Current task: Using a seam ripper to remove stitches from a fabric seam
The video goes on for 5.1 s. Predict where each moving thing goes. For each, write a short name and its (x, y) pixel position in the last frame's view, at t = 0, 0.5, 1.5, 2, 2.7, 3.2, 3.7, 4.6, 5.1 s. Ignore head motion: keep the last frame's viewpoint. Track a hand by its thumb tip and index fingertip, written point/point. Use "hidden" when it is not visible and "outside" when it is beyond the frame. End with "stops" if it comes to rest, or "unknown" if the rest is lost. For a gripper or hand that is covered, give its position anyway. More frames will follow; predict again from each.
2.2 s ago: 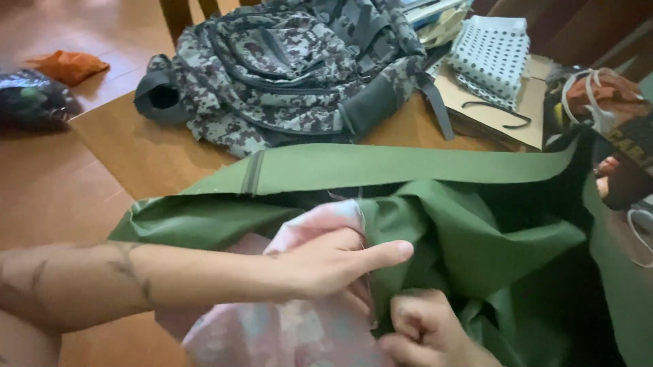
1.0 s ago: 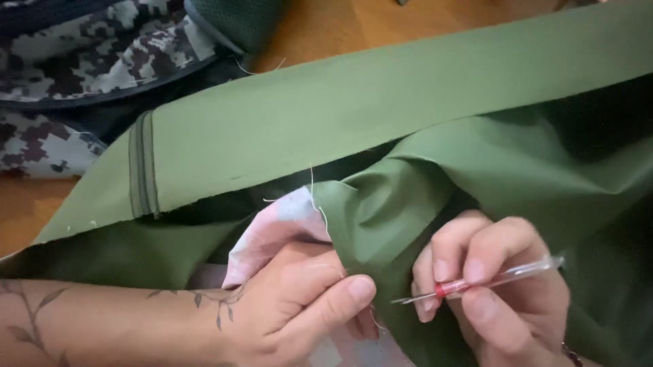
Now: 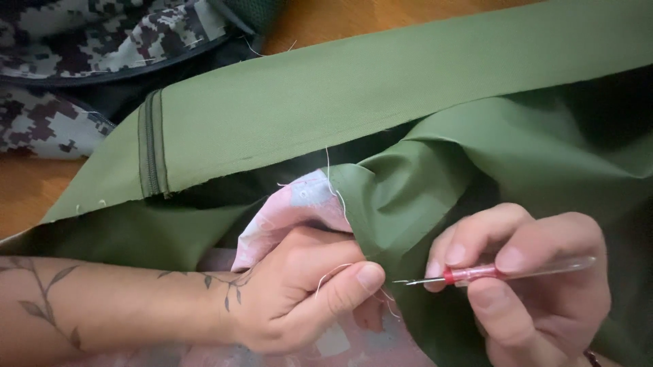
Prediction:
seam ripper with clear and red handle: (488, 271) (445, 265) (473, 292) (489, 289) (488, 300) (502, 297) (484, 303) (505, 313) (495, 238)
left hand: (365, 273)/(377, 313) (373, 276)/(378, 320) (373, 273)/(378, 315) (372, 265)/(385, 300) (372, 263)/(379, 298) (396, 294)/(383, 313) (391, 287)/(390, 332) (392, 284)/(378, 319) (376, 288)/(380, 284)
right hand: (482, 282)/(509, 263) (432, 281)/(441, 265) (477, 294)/(495, 292) (497, 287)/(513, 284) (493, 303)/(503, 300) (506, 294)/(519, 292) (481, 302)/(494, 302) (511, 306)/(520, 302) (516, 242)/(536, 224)

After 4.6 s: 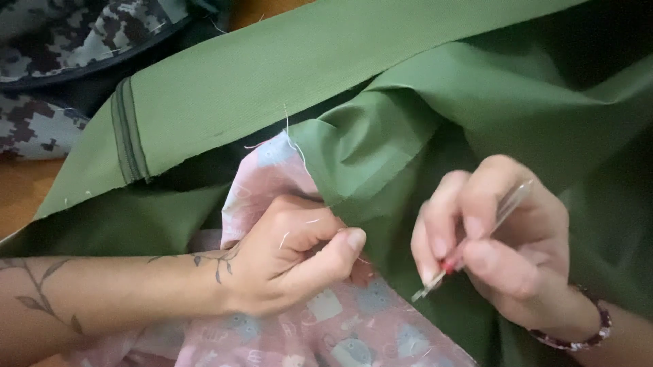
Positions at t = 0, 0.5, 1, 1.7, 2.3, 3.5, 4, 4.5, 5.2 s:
seam ripper with clear and red handle: (464, 250) (443, 175) (443, 180) (441, 195) (435, 185) (417, 177) (395, 194) (443, 185) (455, 196)
green fabric piece with pink patterned lining: (372, 153) (361, 133) (359, 130) (363, 138) (364, 138) (360, 139) (369, 142) (368, 144) (362, 142)
left hand: (360, 238)/(356, 275) (338, 238)/(348, 238) (333, 232)/(348, 236) (349, 241)/(357, 230) (350, 239)/(371, 222) (342, 226)/(357, 237) (351, 244)/(358, 244) (347, 231)/(327, 253) (334, 238)/(364, 249)
right hand: (468, 241)/(478, 238) (463, 176)/(476, 154) (452, 182)/(459, 167) (455, 202)/(460, 187) (437, 187)/(450, 173) (420, 177)/(431, 163) (397, 203)/(403, 187) (446, 176)/(465, 169) (461, 191)/(477, 175)

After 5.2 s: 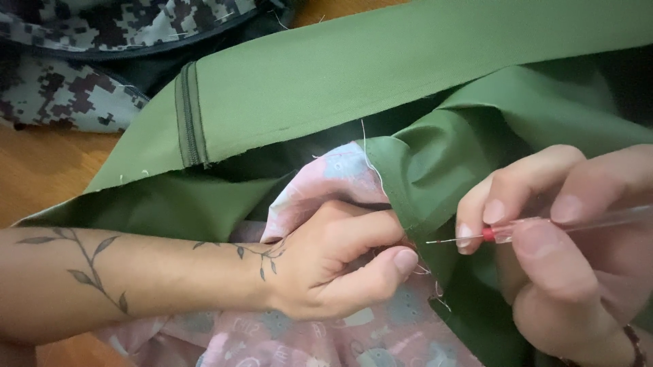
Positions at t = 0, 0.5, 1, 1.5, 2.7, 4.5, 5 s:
seam ripper with clear and red handle: (531, 227) (522, 225) (515, 249) (519, 220) (467, 284) hidden hidden
loose piece of white thread: (438, 295) (438, 295) (418, 269) (420, 270) hidden outside hidden
left hand: (406, 255)/(425, 267) (397, 249)/(425, 269) (387, 244)/(399, 265) (389, 233)/(394, 270) (408, 257)/(410, 255) unknown
right hand: (535, 222)/(562, 210) (522, 225)/(552, 216) (513, 250)/(542, 237) (526, 216)/(548, 207) (425, 238)/(409, 228) outside outside

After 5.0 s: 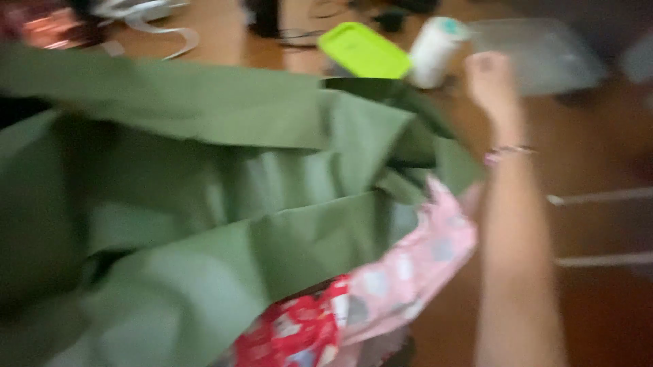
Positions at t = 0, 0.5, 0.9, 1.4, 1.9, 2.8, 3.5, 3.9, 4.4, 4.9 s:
green fabric piece with pink patterned lining: hidden (41, 342) outside outside outside outside outside outside stops
right hand: (475, 59)/(479, 79) (169, 299)/(146, 305) outside outside outside outside outside outside outside outside

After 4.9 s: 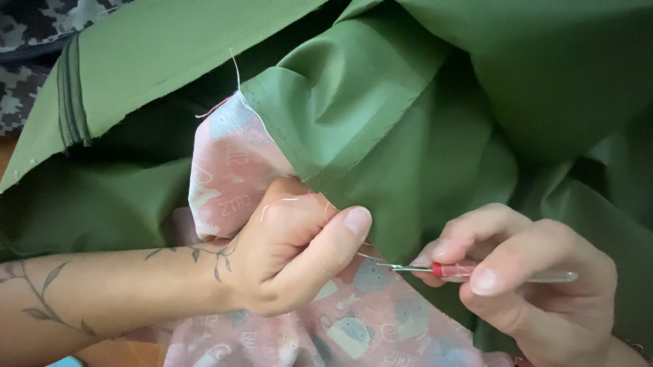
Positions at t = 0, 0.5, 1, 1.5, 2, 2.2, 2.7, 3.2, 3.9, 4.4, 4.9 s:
seam ripper with clear and red handle: (469, 272) (487, 277) (509, 266) (512, 266) (519, 259) (508, 272) (483, 306) (469, 299) (475, 294) (492, 308) (576, 248)
green fabric piece with pink patterned lining: (362, 124) (362, 125) (369, 125) (377, 126) (379, 125) (373, 128) stops
left hand: (358, 218)/(335, 276) (364, 238)/(350, 262) (345, 271)/(330, 295) (369, 366)/(331, 347) (401, 311)/(410, 272) (399, 253)/(321, 273) (388, 247)/(371, 289) (388, 244)/(383, 298) (392, 239)/(329, 263) (390, 236)/(314, 257) (390, 248)/(333, 269)
right hand: (481, 289)/(483, 284) (501, 285)/(502, 279) (518, 270)/(518, 267) (521, 269)/(520, 264) (521, 271)/(533, 257) (501, 280)/(525, 276) (456, 299)/(492, 321) (439, 302)/(482, 327) (456, 299)/(516, 347) (454, 319)/(517, 301) (574, 257)/(541, 258)

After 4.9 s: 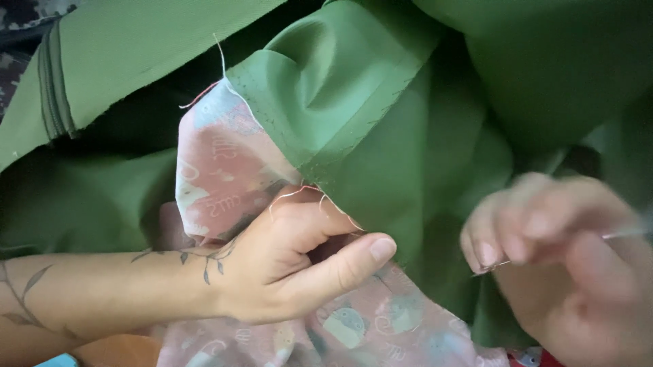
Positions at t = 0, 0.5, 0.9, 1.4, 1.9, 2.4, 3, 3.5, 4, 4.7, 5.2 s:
seam ripper with clear and red handle: (571, 243) (463, 335) (422, 274) (470, 296) (451, 271) (495, 266) (449, 279) (478, 258) (479, 251) (490, 245) (476, 258)
green fabric piece with pink patterned lining: (362, 117) (373, 114) (372, 120) (375, 117) (372, 121) (372, 117) (377, 122) (372, 120) (371, 121) (369, 125) (373, 127)
left hand: (382, 245)/(325, 266) (383, 253)/(392, 279) (381, 253)/(331, 278) (381, 247)/(350, 274) (382, 258)/(344, 278) (379, 252)/(332, 277) (391, 274)/(324, 275) (391, 280)/(349, 264) (401, 280)/(320, 278) (382, 269)/(361, 273) (391, 276)/(401, 279)
right hand: (570, 251)/(537, 253) (415, 266)/(411, 261) (435, 248)/(419, 267) (461, 260)/(431, 272) (469, 248)/(446, 271) (461, 243)/(450, 262) (458, 261)/(432, 271) (419, 261)/(425, 258) (421, 257)/(427, 257) (436, 257)/(441, 259) (415, 280)/(431, 271)

